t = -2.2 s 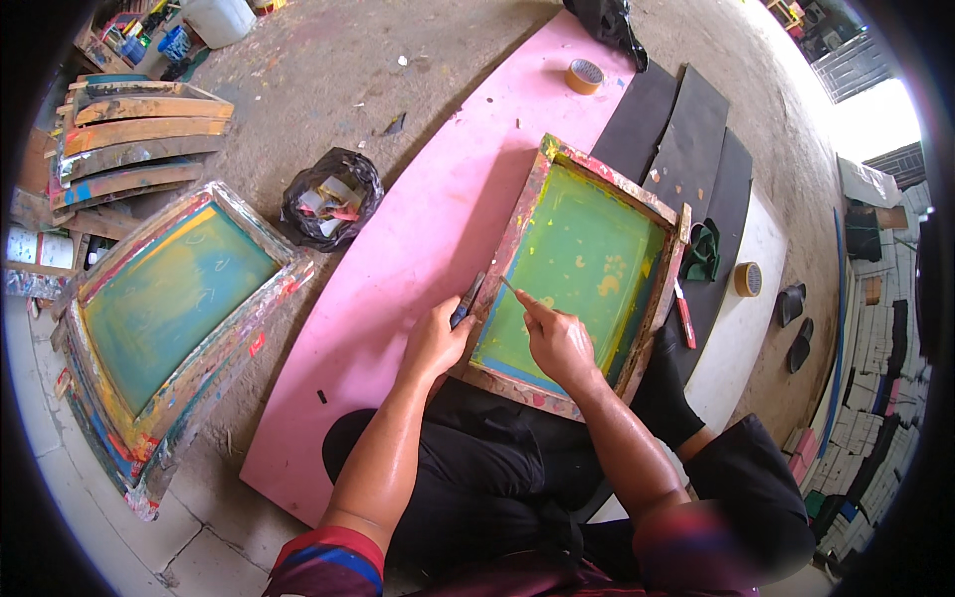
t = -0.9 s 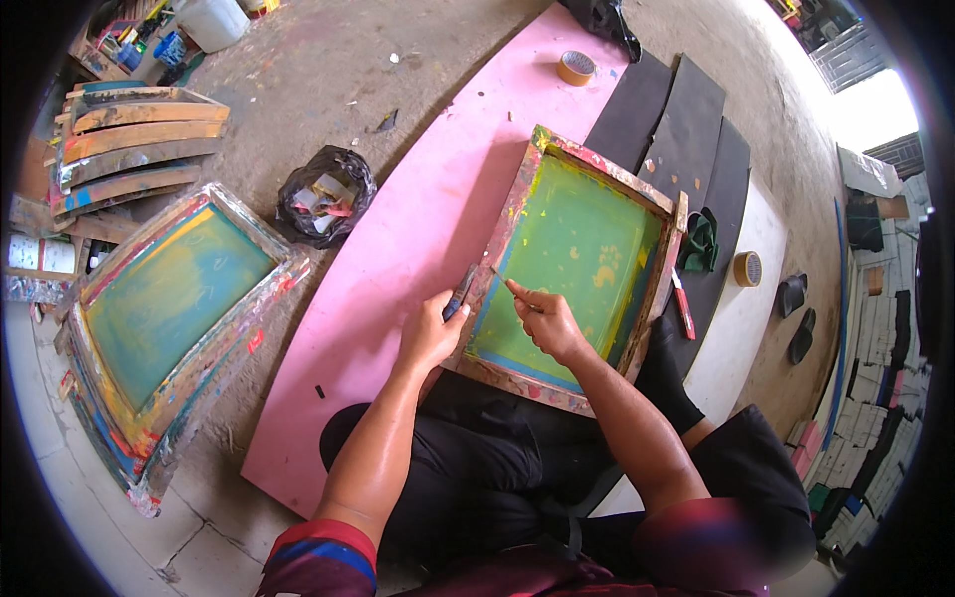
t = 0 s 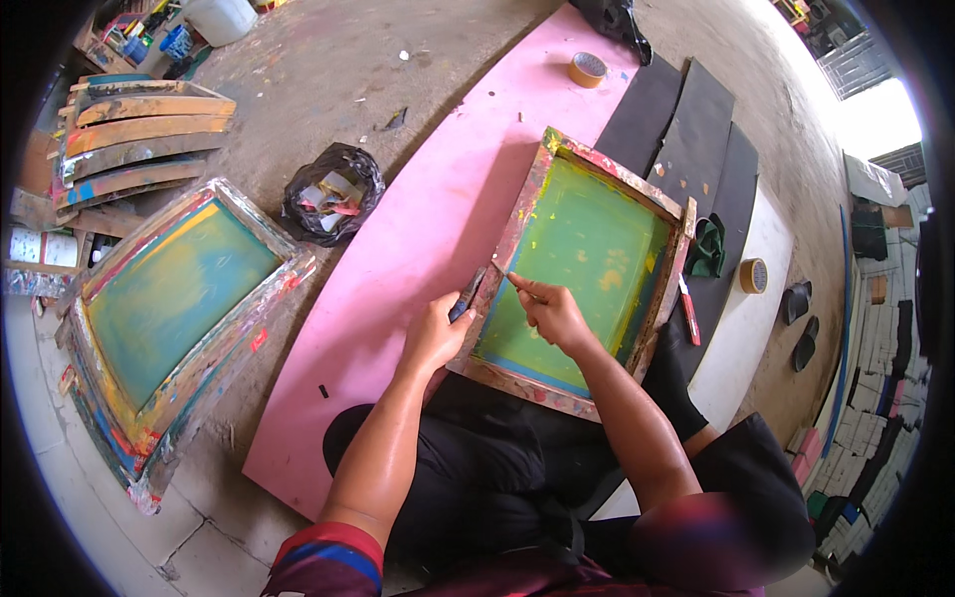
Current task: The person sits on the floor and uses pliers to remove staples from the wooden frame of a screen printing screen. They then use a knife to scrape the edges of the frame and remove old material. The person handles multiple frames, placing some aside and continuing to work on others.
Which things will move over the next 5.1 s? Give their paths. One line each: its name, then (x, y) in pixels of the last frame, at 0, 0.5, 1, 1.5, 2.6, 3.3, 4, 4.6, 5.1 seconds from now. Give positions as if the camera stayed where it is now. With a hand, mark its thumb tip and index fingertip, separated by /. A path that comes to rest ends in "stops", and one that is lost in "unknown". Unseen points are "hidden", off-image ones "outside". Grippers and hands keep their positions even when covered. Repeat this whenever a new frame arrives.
dark-handled pliers: (466, 297) (466, 295) (467, 296) (466, 293) (464, 293) (469, 263) (465, 288) (471, 262) (488, 266)
thin metal screwdriver: (509, 276) (522, 277) (519, 274) (517, 273) (517, 273) (529, 270) (548, 341) (554, 328) (533, 311)
wooden printing frame with green mesh: (579, 272) (579, 271) (580, 272) (579, 272) (578, 274) (578, 274) (572, 296) (573, 287) (578, 298)
left hand: (474, 311)/(464, 311) (475, 307)/(464, 299) (473, 311)/(470, 302) (475, 306)/(469, 302) (475, 310)/(469, 298) (482, 276)/(473, 272) (473, 301)/(468, 294) (483, 277)/(478, 269) (498, 282)/(488, 276)
right hand: (523, 292)/(515, 272) (534, 302)/(529, 278) (533, 305)/(526, 279) (528, 296)/(521, 271) (532, 287)/(515, 277) (530, 288)/(529, 264) (548, 360)/(552, 337) (550, 354)/(555, 332) (530, 336)/(535, 310)

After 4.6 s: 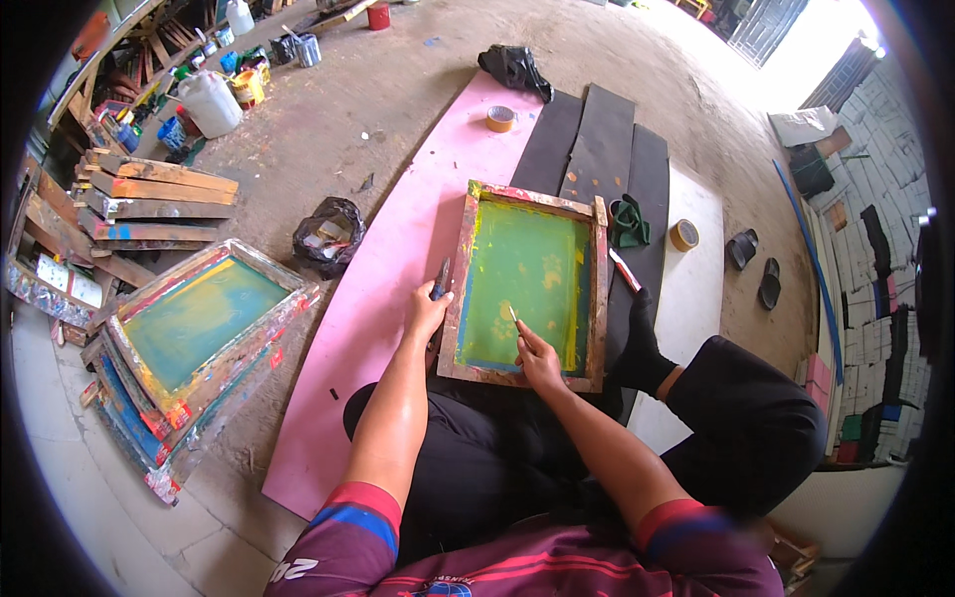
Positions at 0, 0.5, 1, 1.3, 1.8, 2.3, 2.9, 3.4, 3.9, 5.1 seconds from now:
dark-handled pliers: (440, 284) (452, 281) (453, 287) (453, 296) stops
thin metal screwdriver: (516, 319) (493, 304) (484, 287) (482, 290) (479, 285) (478, 289) (476, 289) (479, 294) (482, 296) (483, 280)
left hand: (451, 293)/(447, 290) (462, 291)/(454, 290) (462, 298)/(456, 294) (463, 304)/(456, 300) stops
right hand: (518, 340)/(519, 324) (495, 323)/(495, 305) (495, 306)/(489, 290) (496, 306)/(487, 291) (493, 298)/(482, 285) (495, 307)/(485, 292) (486, 304)/(476, 288) (489, 311)/(482, 297) (494, 310)/(484, 297) (497, 295)/(487, 281)

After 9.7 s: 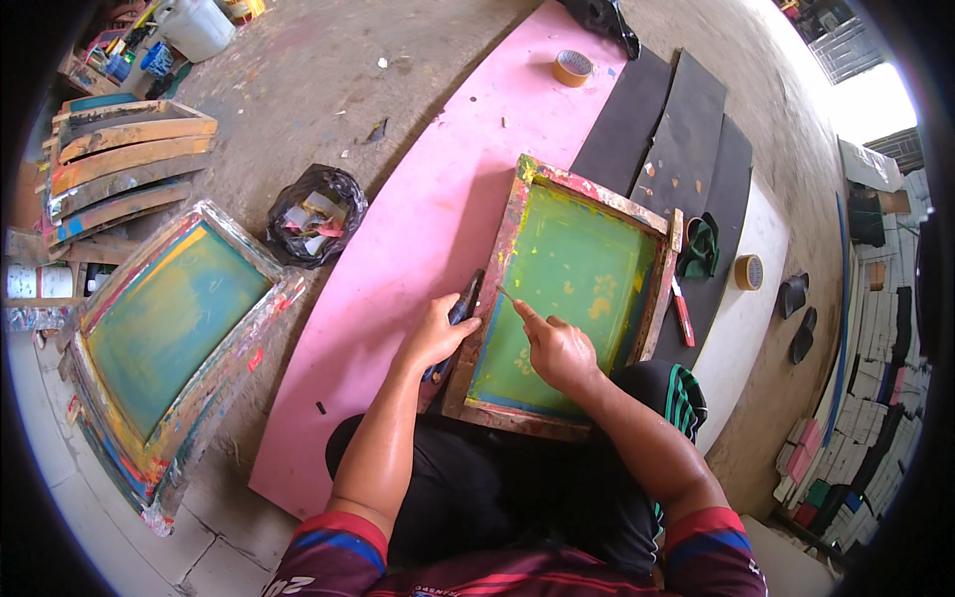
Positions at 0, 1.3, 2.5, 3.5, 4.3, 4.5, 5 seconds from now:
right hand: (529, 332)/(521, 307) (532, 315)/(521, 300) (535, 317)/(524, 294) (522, 312)/(515, 287) (530, 320)/(523, 292) (531, 325)/(523, 297) (529, 312)/(519, 290)

